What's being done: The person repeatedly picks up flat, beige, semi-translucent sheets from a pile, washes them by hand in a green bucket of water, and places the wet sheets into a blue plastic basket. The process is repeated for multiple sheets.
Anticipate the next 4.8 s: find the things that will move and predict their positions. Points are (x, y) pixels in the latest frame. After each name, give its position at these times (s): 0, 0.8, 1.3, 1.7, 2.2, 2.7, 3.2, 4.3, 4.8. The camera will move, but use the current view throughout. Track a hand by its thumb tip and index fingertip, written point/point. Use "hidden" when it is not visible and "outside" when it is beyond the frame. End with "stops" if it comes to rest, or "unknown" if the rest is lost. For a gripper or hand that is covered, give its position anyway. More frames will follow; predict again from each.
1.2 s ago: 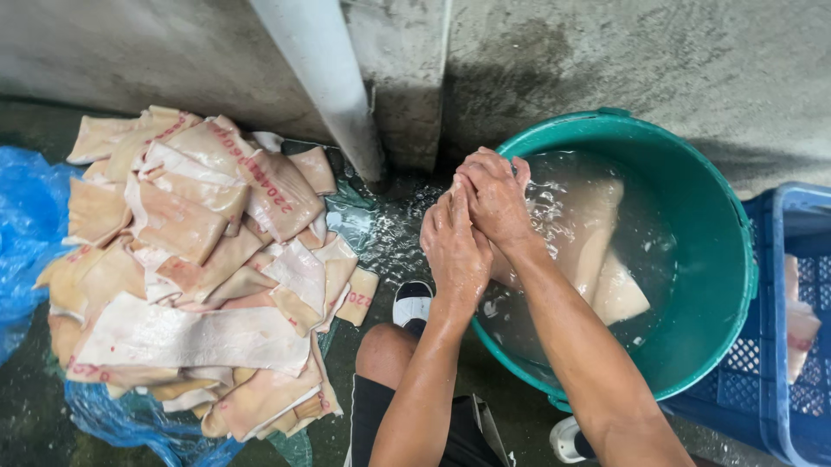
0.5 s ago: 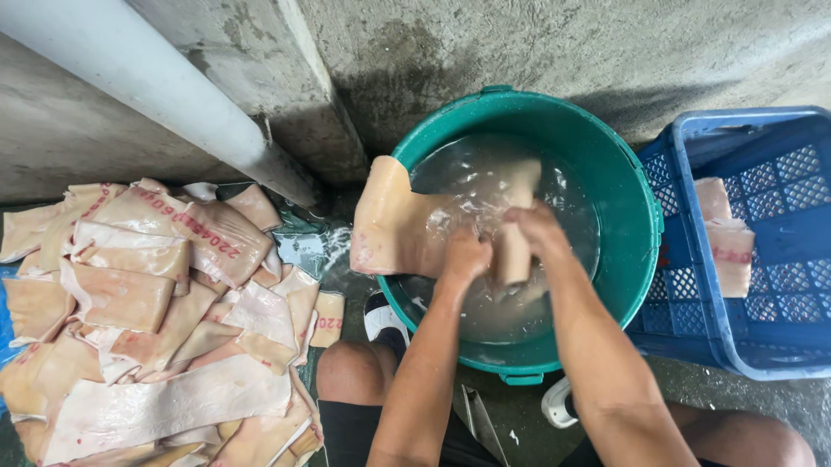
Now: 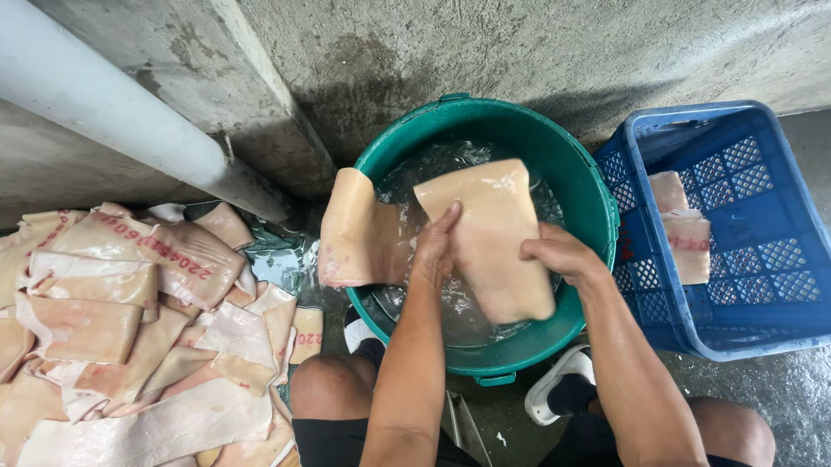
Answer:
rectangular beige skin sheet: (491, 240) (461, 263) (450, 235) (447, 223) (464, 238) (468, 245) (473, 249) (465, 230) (455, 221)
left hand: (460, 201)/(468, 198) (431, 212)/(445, 214) (433, 211)/(449, 212) (413, 201)/(420, 205) (444, 227)/(434, 219) (433, 227)/(411, 209) (457, 247)/(445, 242) (408, 211)/(423, 205) (434, 216)/(429, 194)
right hand: (524, 253)/(509, 237) (457, 203)/(463, 187) (434, 246)/(440, 208) (475, 203)/(478, 203) (474, 221)/(490, 207) (464, 236)/(464, 222) (458, 237)/(473, 193) (455, 222)/(454, 198) (442, 225)/(464, 173)

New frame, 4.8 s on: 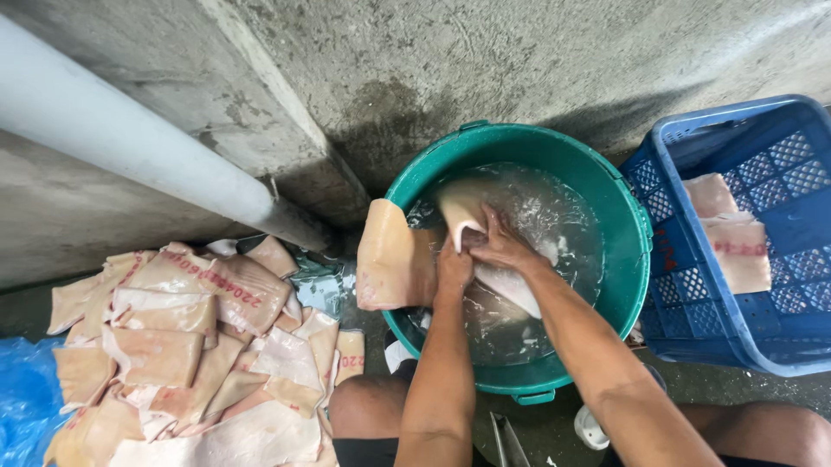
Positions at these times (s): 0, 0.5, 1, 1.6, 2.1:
rectangular beige skin sheet: (483, 246) (489, 257) (507, 215) (484, 242) (508, 223)
left hand: (463, 242)/(457, 221) (469, 220)/(476, 216) (473, 231)/(446, 202) (463, 225)/(448, 225) (481, 233)/(454, 199)
right hand: (471, 251)/(491, 198) (490, 217)/(495, 208) (544, 200)/(524, 177) (485, 247)/(489, 212) (522, 221)/(515, 205)

